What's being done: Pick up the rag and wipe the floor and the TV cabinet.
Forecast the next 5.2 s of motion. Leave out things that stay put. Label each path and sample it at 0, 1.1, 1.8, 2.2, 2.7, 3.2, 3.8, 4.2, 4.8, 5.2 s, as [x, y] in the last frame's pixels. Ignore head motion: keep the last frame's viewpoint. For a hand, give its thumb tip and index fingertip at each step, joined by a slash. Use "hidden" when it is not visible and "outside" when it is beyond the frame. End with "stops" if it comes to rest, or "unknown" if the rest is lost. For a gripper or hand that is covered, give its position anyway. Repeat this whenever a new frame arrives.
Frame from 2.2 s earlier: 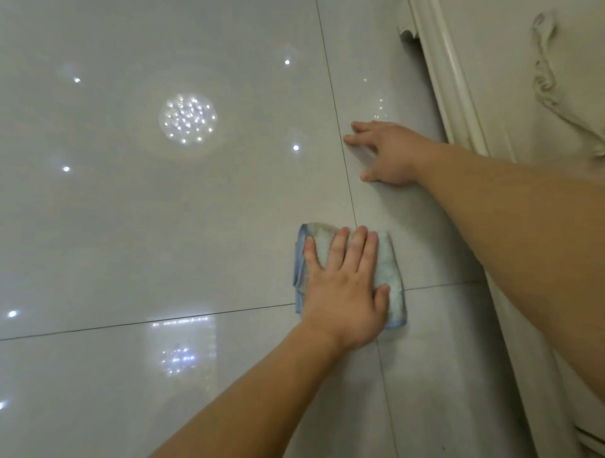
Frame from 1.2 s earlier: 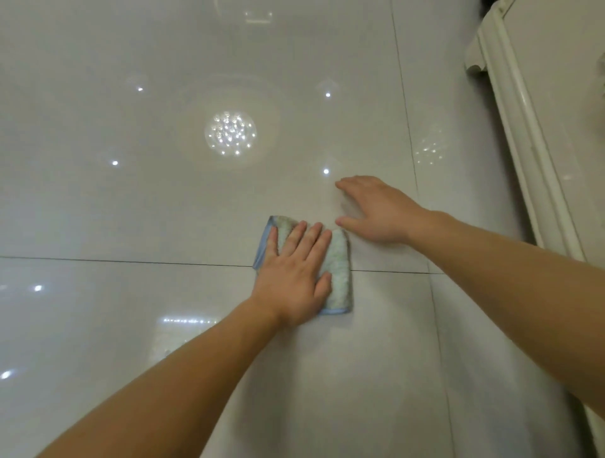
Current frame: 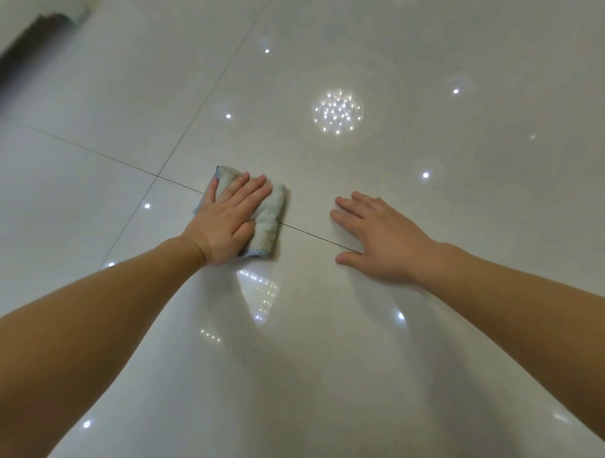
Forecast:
folded pale green rag with blue trim: [244, 213] [247, 317] [371, 358] [453, 384] [603, 456] outside outside outside outside outside
left hand: [252, 221]/[269, 185] [265, 332]/[282, 279] [403, 379]/[415, 316] [497, 418]/[504, 349] outside outside outside outside outside outside
right hand: [334, 254]/[331, 205] [344, 253]/[339, 208] [492, 311]/[480, 257] [572, 357]/[559, 294] outside outside outside outside outside outside

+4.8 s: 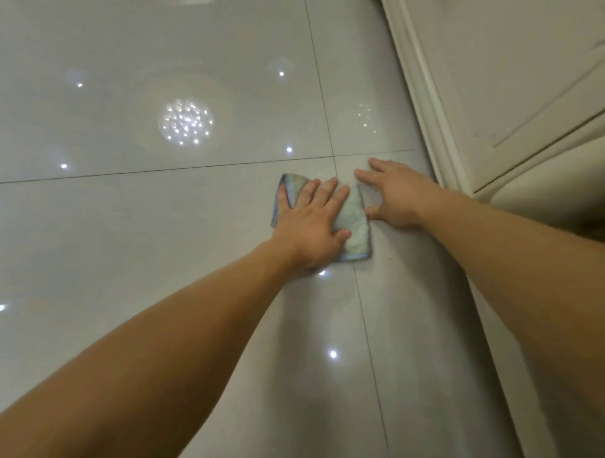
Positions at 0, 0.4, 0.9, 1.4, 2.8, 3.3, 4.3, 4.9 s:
folded pale green rag with blue trim: [321, 219] [343, 303] [290, 317] [167, 326] outside outside outside outside
left hand: [349, 225]/[345, 178] [374, 311]/[365, 257] [314, 328]/[307, 272] [187, 335]/[184, 279] outside outside outside/[38, 418] outside/[207, 398]
right hand: [358, 211]/[355, 165] [378, 219]/[364, 181] [333, 260]/[326, 217] [219, 278]/[203, 233] [48, 343]/[30, 293] [45, 346]/[28, 295] [123, 349]/[103, 297] [248, 337]/[232, 282]

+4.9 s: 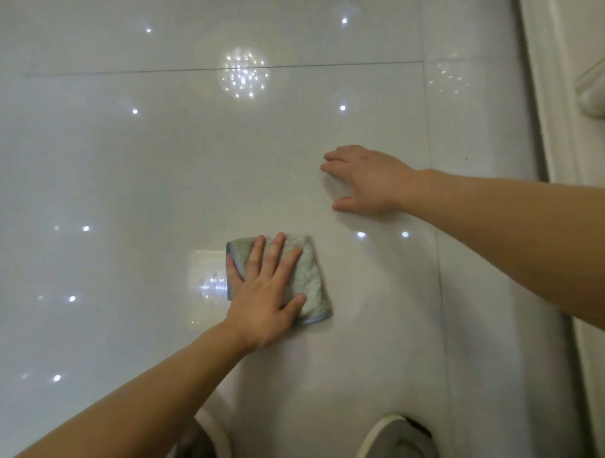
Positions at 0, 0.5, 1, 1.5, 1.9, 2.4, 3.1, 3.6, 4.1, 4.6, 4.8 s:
folded pale green rag with blue trim: [277, 280] [390, 282] [419, 284] [418, 284] [420, 284] [418, 286] [429, 400] [338, 404] [208, 386] [101, 380] [80, 378]
left hand: [303, 294]/[296, 246] [422, 302]/[420, 248] [451, 309]/[444, 255] [449, 305]/[448, 246] [451, 302]/[453, 244] [451, 304]/[451, 249] [462, 421]/[460, 361] [360, 424]/[360, 359] [224, 398]/[224, 340] [112, 389]/[116, 335] [90, 385]/[93, 334]
right hand: [333, 205]/[322, 162] [410, 209]/[407, 165] [465, 238]/[454, 197] [462, 281]/[456, 226] [461, 278]/[457, 225] [459, 284]/[456, 224] [456, 301]/[449, 257] [389, 329]/[384, 285] [260, 335]/[252, 295] [180, 345]/[169, 304] [164, 351]/[150, 309]

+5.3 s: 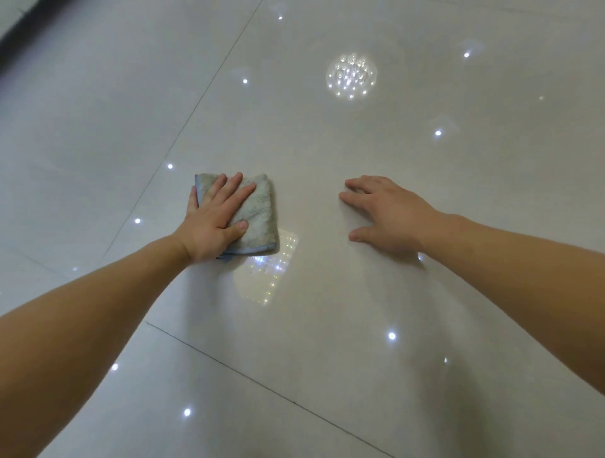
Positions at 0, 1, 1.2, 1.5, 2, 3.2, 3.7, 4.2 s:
folded pale green rag with blue trim: [236, 215] [290, 330] [341, 349] [426, 387] [545, 443] outside outside outside
left hand: [246, 222]/[251, 184] [308, 349]/[316, 294] [362, 371]/[372, 313] [451, 419]/[463, 354] outside/[586, 416] outside outside outside
right hand: [348, 233]/[339, 187] [393, 266]/[380, 213] [444, 287]/[431, 231] [517, 315]/[509, 253] outside outside outside outside

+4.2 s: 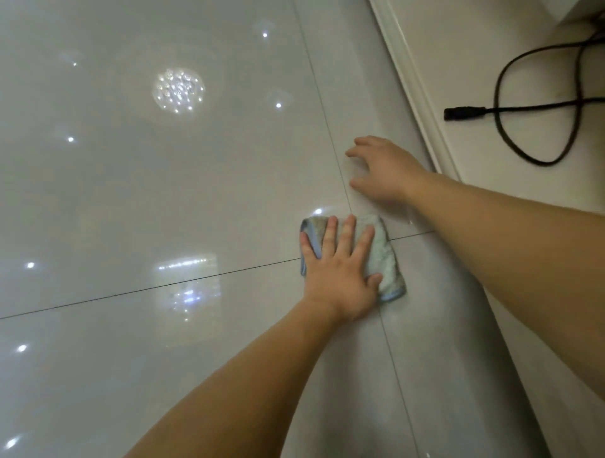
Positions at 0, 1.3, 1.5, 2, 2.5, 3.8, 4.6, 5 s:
folded pale green rag with blue trim: [351, 260] [85, 319] [32, 330] outside outside [143, 421] [362, 372] [362, 368]
left hand: [377, 271]/[369, 223] [99, 321]/[103, 280] [44, 332]/[51, 290] outside outside [178, 429]/[164, 366] [403, 386]/[384, 322] [402, 389]/[383, 326]
right hand: [352, 179]/[347, 148] [158, 257]/[140, 222] [121, 268]/[102, 233] [102, 298]/[80, 260] [104, 296]/[82, 259] [233, 290]/[205, 246] [380, 292]/[352, 246] [397, 319]/[375, 264]

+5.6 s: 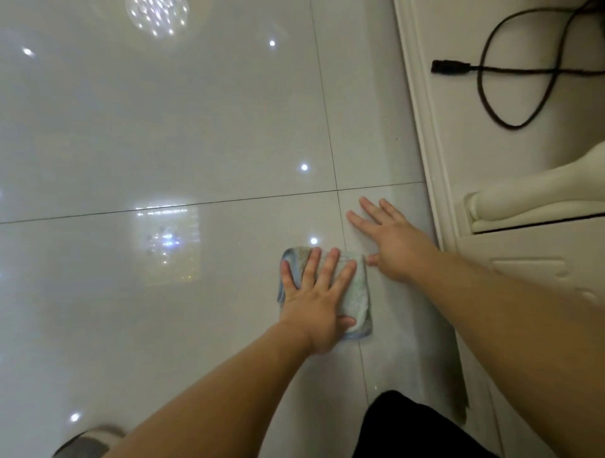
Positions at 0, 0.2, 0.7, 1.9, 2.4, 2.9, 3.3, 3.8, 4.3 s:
folded pale green rag with blue trim: [325, 293] [325, 293] [326, 293] [175, 397] [53, 429] outside outside outside outside
left hand: [355, 313]/[352, 255] [354, 314]/[352, 257] [357, 314]/[353, 260] [197, 407]/[193, 350] [76, 434]/[65, 379] outside outside outside outside
right hand: [363, 256]/[349, 207] [363, 258]/[349, 208] [364, 259]/[355, 207] [235, 319]/[229, 278] [111, 357]/[98, 314] [76, 379]/[49, 337] [77, 376]/[50, 336] [78, 380]/[53, 336] [100, 389]/[68, 348]

